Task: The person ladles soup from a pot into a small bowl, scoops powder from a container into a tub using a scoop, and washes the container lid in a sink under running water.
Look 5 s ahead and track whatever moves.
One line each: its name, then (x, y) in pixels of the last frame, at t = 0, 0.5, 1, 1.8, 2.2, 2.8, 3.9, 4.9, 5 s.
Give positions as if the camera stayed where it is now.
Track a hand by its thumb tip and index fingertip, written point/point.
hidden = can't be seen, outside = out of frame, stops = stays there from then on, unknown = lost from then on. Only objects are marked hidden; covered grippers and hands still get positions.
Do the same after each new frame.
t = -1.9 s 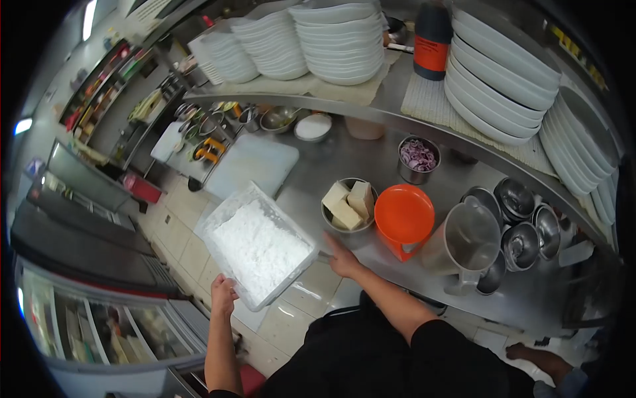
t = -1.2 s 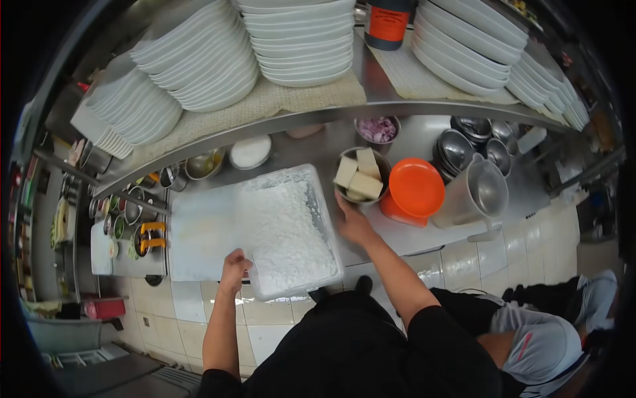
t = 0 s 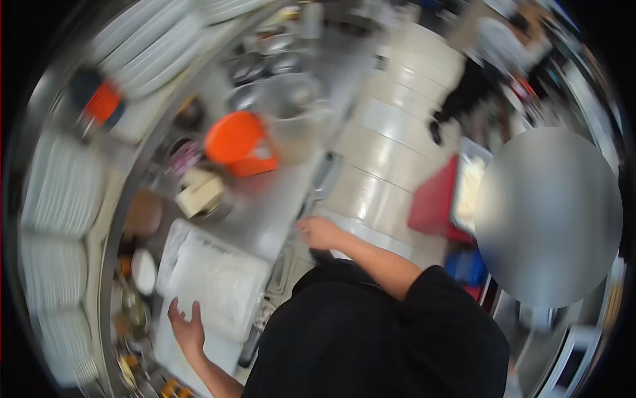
peach cloth: hidden (493, 375) (494, 372) (436, 343) (437, 338) (507, 311) stops
red plastic powder bin: hidden (444, 334) (444, 334) (444, 334) (444, 334) (444, 334) (403, 337) (337, 294) (337, 292)
red bin lid with hinged flap: hidden (460, 353) (460, 353) hidden hidden hidden (414, 334) (349, 301) (348, 300)
left hand: (196, 306)/(177, 301) (311, 274)/(305, 253) (420, 317)/(426, 305) (439, 350)/(437, 351) (439, 338)/(440, 337) (449, 333)/(447, 331) (390, 316)/(385, 317) (346, 327)/(339, 306) (343, 327)/(339, 307)
right hand: (305, 235)/(298, 227) (386, 307)/(385, 297) (483, 361)/(493, 361) (498, 335)/(500, 333) (499, 335)/(500, 333) (502, 335)/(504, 332) (492, 339)/(495, 335) (357, 332)/(371, 324) (359, 327)/(370, 320)

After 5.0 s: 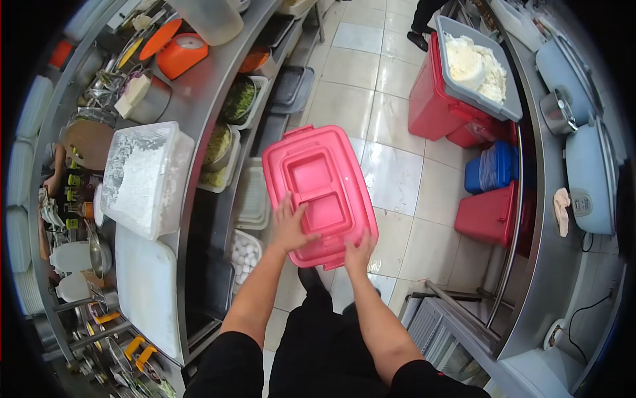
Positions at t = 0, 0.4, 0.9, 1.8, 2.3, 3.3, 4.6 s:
clear plastic tub of white powder: (145, 179) (145, 179) (145, 179) (145, 190) (143, 186) (143, 193) (134, 182)
red bin lid with hinged flap: (320, 196) (274, 192) (264, 182) (316, 187) stops
metal scoop: hidden hidden hidden hidden (320, 200) (313, 184) (294, 190)
left hand: (318, 237)/(307, 206) (267, 238)/(257, 212) (156, 261)/(152, 252) (156, 265)/(142, 248) (160, 264)/(143, 248) (160, 267)/(146, 253) (157, 259)/(137, 243)
right hand: (348, 240)/(364, 229) (312, 181)/(326, 156) (272, 112)/(278, 79) (460, 302)/(456, 301) (315, 202)/(316, 201) (309, 194)/(310, 195) (310, 232)/(315, 239)

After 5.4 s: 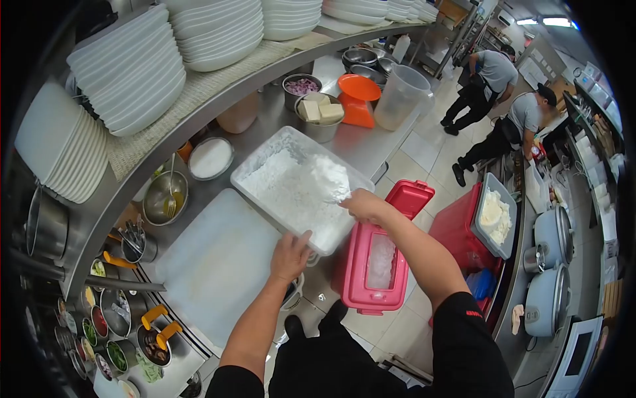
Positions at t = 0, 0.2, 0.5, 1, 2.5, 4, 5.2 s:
clear plastic tub of white powder: (300, 187) (301, 188) (299, 188) (298, 186) (276, 201) (304, 187) (302, 186)
metal scoop: (329, 181) (318, 175) (315, 169) (360, 173) (369, 258) (416, 220) (308, 173)
left hand: (309, 251)/(308, 233) (309, 251)/(308, 232) (309, 251)/(307, 233) (309, 252)/(308, 233) (277, 264)/(262, 246) (311, 251)/(309, 232) (310, 252)/(309, 233)
right hand: (344, 207)/(348, 213) (334, 193)/(335, 193) (333, 183)/(334, 181) (371, 213)/(370, 213) (366, 263)/(365, 265) (427, 259)/(430, 263) (335, 189)/(336, 183)

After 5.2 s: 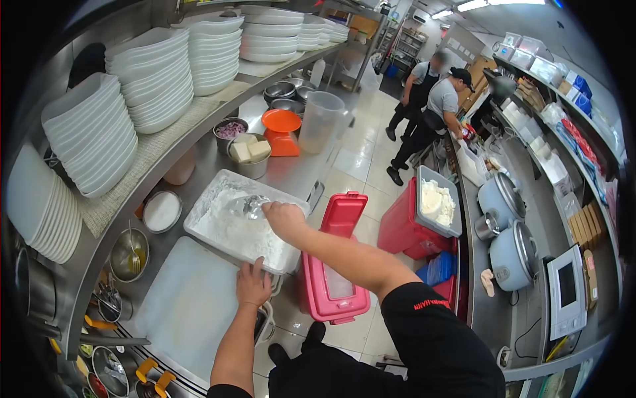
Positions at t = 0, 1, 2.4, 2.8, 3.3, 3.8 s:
clear plastic tub of white powder: (246, 220) (249, 224) (209, 250) (242, 232) (247, 228) (249, 226)
metal scoop: (248, 207) (356, 246) (326, 268) (338, 262) (355, 260) (346, 269)
left hand: (267, 276)/(261, 259) (264, 275)/(262, 258) (234, 305)/(214, 295) (262, 277)/(254, 260) (260, 276)/(260, 258) (265, 274)/(263, 256)
right hand: (274, 215)/(274, 211) (367, 271)/(368, 270) (321, 285)/(321, 287) (339, 284)/(339, 289) (355, 287)/(355, 288) (350, 294)/(347, 295)

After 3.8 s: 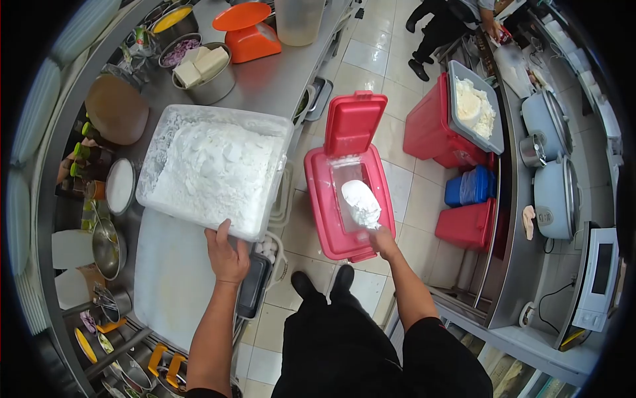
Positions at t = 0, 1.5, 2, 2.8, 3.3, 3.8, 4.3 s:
metal scoop: (361, 204) (197, 139) (363, 203) (374, 195) hidden hidden hidden
left hand: (239, 240)/(228, 219) (239, 241)/(226, 222) (239, 239)/(227, 222) (352, 268)/(348, 267) (351, 258)/(349, 260) (351, 261)/(347, 262) (344, 256)/(345, 254)
right hand: (368, 232)/(365, 233) (245, 156)/(245, 142) (373, 221)/(376, 224) (394, 151)/(391, 140) (392, 213)/(387, 208) (345, 133)/(347, 125) (354, 135)/(357, 136)

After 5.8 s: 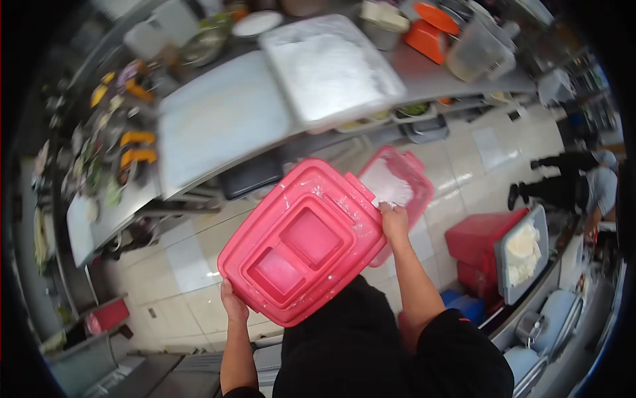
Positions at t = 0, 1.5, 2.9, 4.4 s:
red bin lid with hinged flap: (301, 242) (54, 341) (50, 298) (52, 297)
left hand: (225, 280)/(232, 271) (75, 376)/(74, 370) (53, 312)/(54, 311) (49, 302)/(51, 302)
right hand: (383, 203)/(381, 212) (56, 272)/(59, 271) (51, 268)/(50, 264) (58, 289)/(61, 289)

